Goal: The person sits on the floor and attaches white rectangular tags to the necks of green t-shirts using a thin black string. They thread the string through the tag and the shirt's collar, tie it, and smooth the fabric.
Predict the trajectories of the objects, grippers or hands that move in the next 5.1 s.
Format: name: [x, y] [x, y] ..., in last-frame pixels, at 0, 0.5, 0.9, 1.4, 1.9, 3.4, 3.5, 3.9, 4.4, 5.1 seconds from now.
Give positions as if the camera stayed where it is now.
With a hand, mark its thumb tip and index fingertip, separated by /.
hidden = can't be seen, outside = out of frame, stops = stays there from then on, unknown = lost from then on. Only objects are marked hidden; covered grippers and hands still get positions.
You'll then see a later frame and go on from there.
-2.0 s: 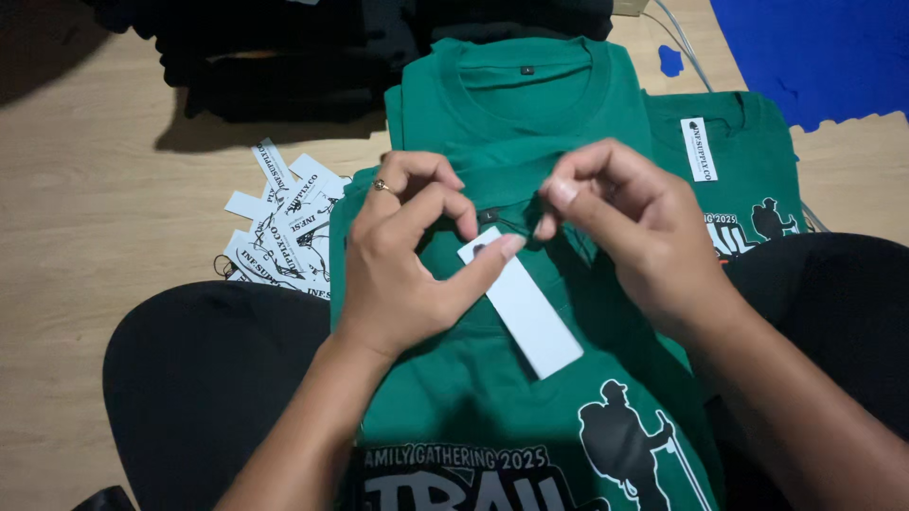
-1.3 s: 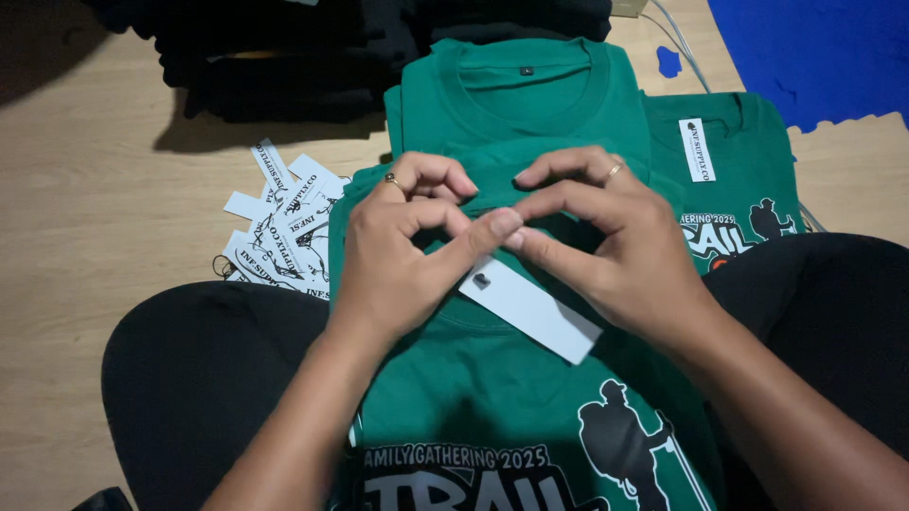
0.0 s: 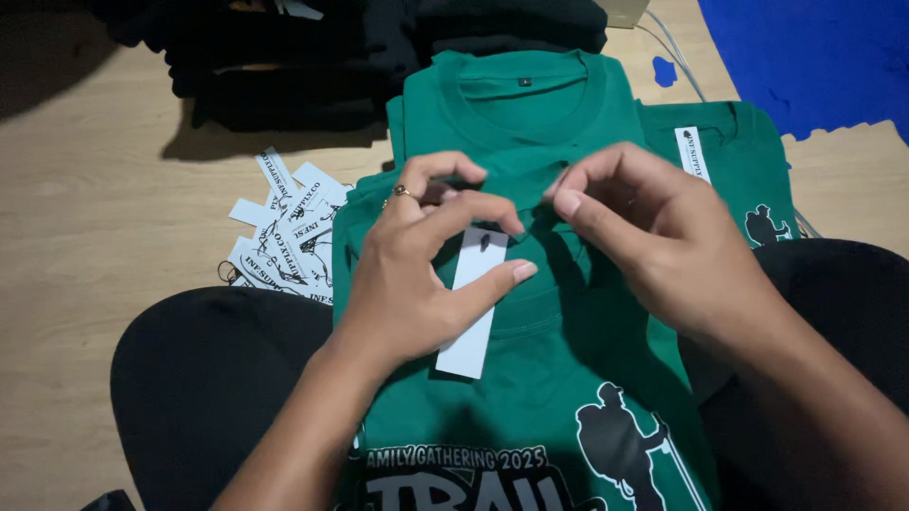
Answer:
white hang tag with black string: [472, 304] [474, 273] [465, 291] [466, 290] [460, 288] hidden hidden hidden [476, 244] [480, 249]
left hand: [526, 267]/[517, 234] [560, 297]/[558, 291] [527, 258]/[522, 235] [514, 235]/[513, 202] [503, 220]/[506, 211] [565, 293]/[550, 288] [576, 307]/[563, 268] [591, 324]/[560, 301] [578, 308]/[526, 295] [576, 300]/[515, 313]
right hand: [562, 203]/[558, 203] [573, 256]/[567, 258] [536, 241]/[537, 250] [551, 225]/[553, 230] [540, 253]/[544, 252] [585, 321]/[582, 286] [594, 318]/[580, 287] [614, 303]/[597, 281] [594, 308]/[588, 280] [590, 335]/[610, 299]

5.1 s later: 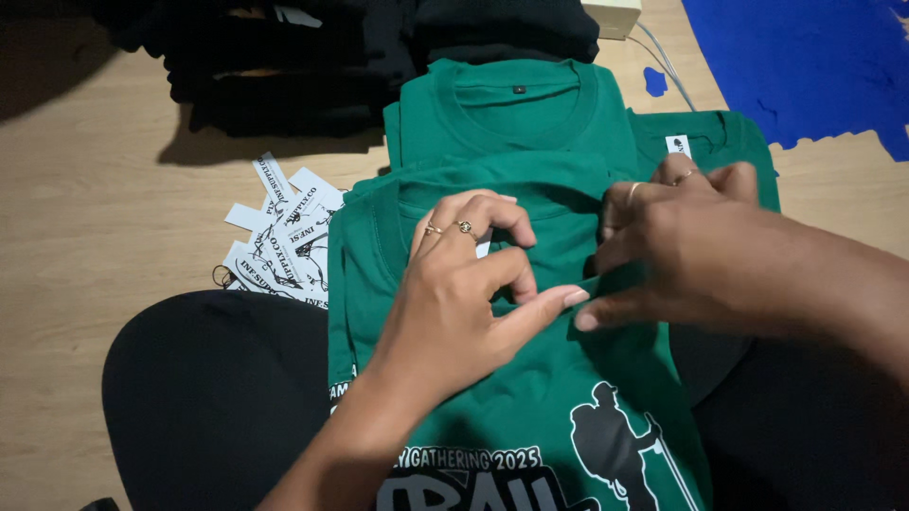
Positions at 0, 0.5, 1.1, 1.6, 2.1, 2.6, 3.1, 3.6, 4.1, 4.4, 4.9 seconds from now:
white hang tag with black string: [481, 247] hidden hidden hidden hidden [457, 290] [457, 290] [456, 269] [488, 242] [477, 276] [467, 297]
left hand: [577, 295]/[517, 308] [588, 307]/[560, 290] [579, 292]/[576, 257] [595, 314]/[569, 251] [582, 305]/[553, 237] [428, 199]/[442, 181] [404, 173]/[399, 172] [493, 246]/[442, 236] [513, 276]/[492, 229] [492, 251]/[482, 201] [466, 226]/[460, 224]
right hand: [589, 333]/[609, 298] [590, 299]/[580, 276] [601, 286]/[579, 266] [598, 278]/[582, 264] [588, 270]/[573, 254] [584, 199]/[573, 168] [597, 155]/[600, 168] [505, 217]/[494, 202] [513, 229]/[502, 213] [514, 236]/[504, 219] [498, 255]/[504, 233]

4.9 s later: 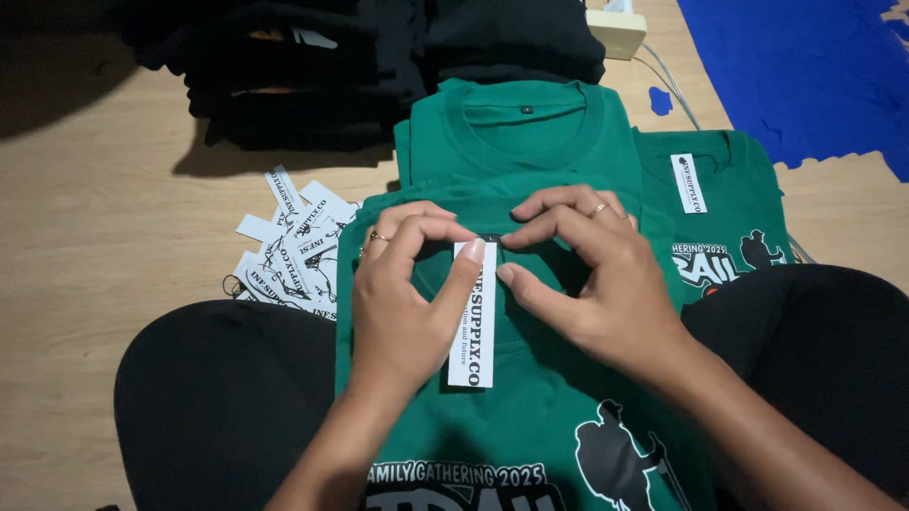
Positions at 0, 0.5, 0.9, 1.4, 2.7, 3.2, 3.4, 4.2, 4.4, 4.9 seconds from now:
white hang tag with black string: [473, 314] [491, 319] [498, 321] [493, 320] [527, 298] stops
left hand: [473, 245]/[467, 243] [491, 249]/[476, 250] [495, 252]/[502, 243] [500, 267]/[508, 243] [453, 213]/[464, 181] [488, 186]/[469, 197] [497, 211]/[482, 196] [494, 203]/[475, 199] [465, 192]/[469, 194] [419, 200]/[408, 196]
right hand: [504, 274]/[510, 252] [534, 266]/[536, 263] [523, 338]/[524, 299] [533, 332]/[534, 326] [541, 219]/[514, 184] [497, 212]/[516, 195] [507, 199]/[520, 195] [516, 194]/[520, 199] [502, 209]/[513, 199] [577, 160]/[566, 167]

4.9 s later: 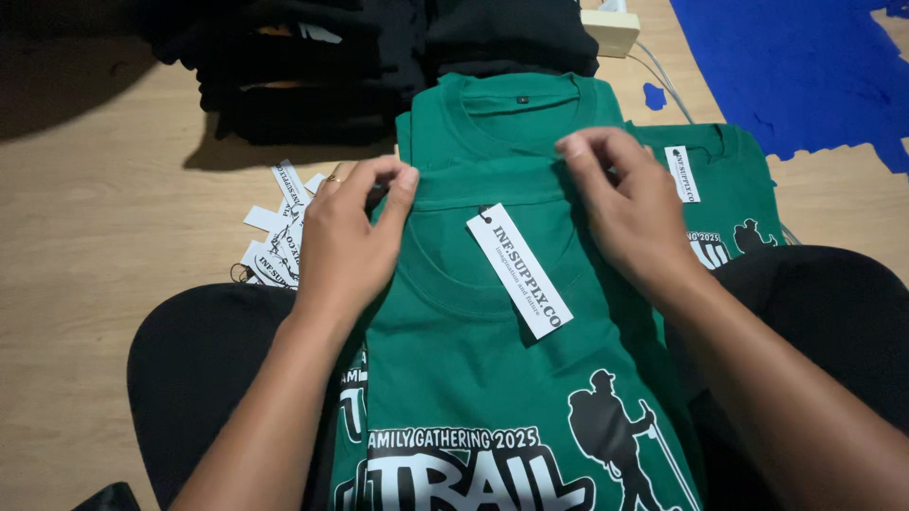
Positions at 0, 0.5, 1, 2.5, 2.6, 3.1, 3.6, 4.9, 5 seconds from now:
white hang tag with black string: [518, 271] [518, 271] [518, 271] [518, 271] [518, 271] [461, 270] [470, 267] [489, 264] [491, 277]
left hand: [417, 179]/[408, 176] [378, 158]/[373, 166] [412, 192]/[369, 176] [456, 172]/[469, 164] [456, 171]/[459, 166] [466, 222]/[458, 203] [470, 216]/[457, 204] [496, 220]/[483, 193] [467, 205]/[466, 168]
right hand: [567, 140]/[557, 148] [571, 154]/[575, 158] [557, 174]/[579, 169] [519, 174]/[522, 166] [540, 168]/[540, 160] [543, 223]/[516, 213] [545, 248]/[497, 232] [571, 224]/[568, 206] [554, 197]/[543, 175]

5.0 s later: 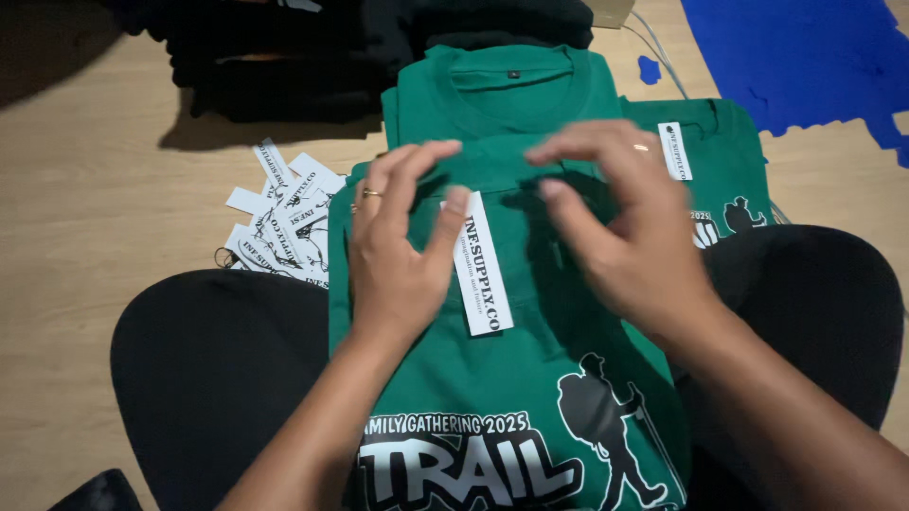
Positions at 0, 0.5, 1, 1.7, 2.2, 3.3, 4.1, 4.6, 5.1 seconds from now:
white hang tag with black string: [483, 264] [462, 271] stops
left hand: [458, 192]/[456, 152] [405, 195]/[403, 145] [429, 257]/[392, 184] [372, 202]/[352, 231] [304, 223]/[304, 225] [374, 161]/[365, 159] [437, 148]/[414, 164] [426, 165]/[402, 183] [387, 180]/[371, 178]
right hand: [548, 183]/[536, 160] [539, 182]/[515, 141] [556, 238]/[545, 171] [596, 190]/[616, 206] [646, 187]/[629, 202] [590, 147]/[594, 134] [543, 135]/[552, 138] [558, 152]/[570, 154] [586, 167]/[592, 143]

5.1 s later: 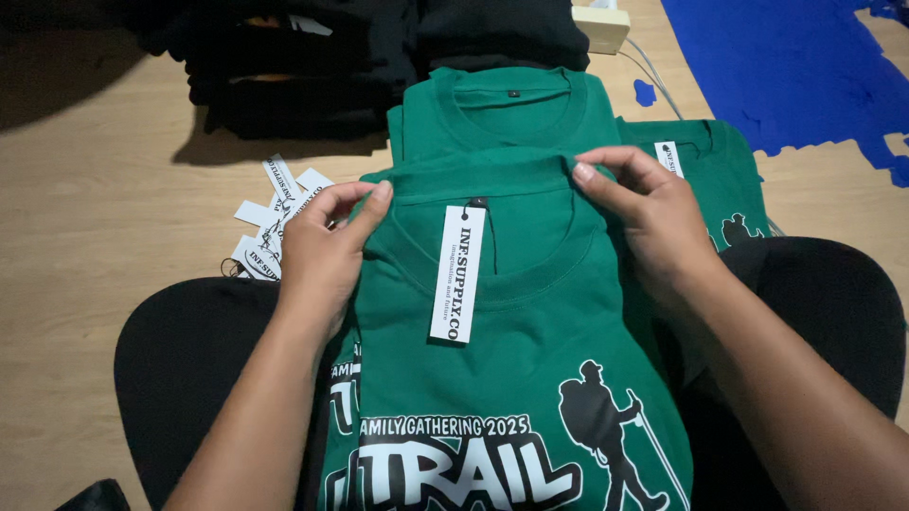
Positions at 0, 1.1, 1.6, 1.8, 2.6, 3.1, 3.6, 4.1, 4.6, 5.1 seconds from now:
white hang tag with black string: [457, 274] [457, 274] [457, 274] [457, 274] [457, 274] [457, 274] [457, 274] [461, 277] [464, 281] [487, 270]
left hand: [388, 188]/[373, 188] [370, 193]/[353, 221] [344, 217]/[324, 192] [443, 248]/[423, 195] [470, 287]/[452, 216] [463, 288]/[463, 220] [464, 291]/[459, 221] [453, 282]/[449, 219] [515, 340]/[460, 226] [459, 274]/[494, 206]
right hand: [578, 177]/[584, 155] [607, 166]/[602, 183] [640, 196]/[660, 166] [549, 236]/[559, 167] [566, 246]/[556, 191] [542, 258]/[522, 217] [511, 274]/[503, 226] [510, 289]/[487, 248] [510, 293]/[493, 253] [502, 312]/[485, 292]

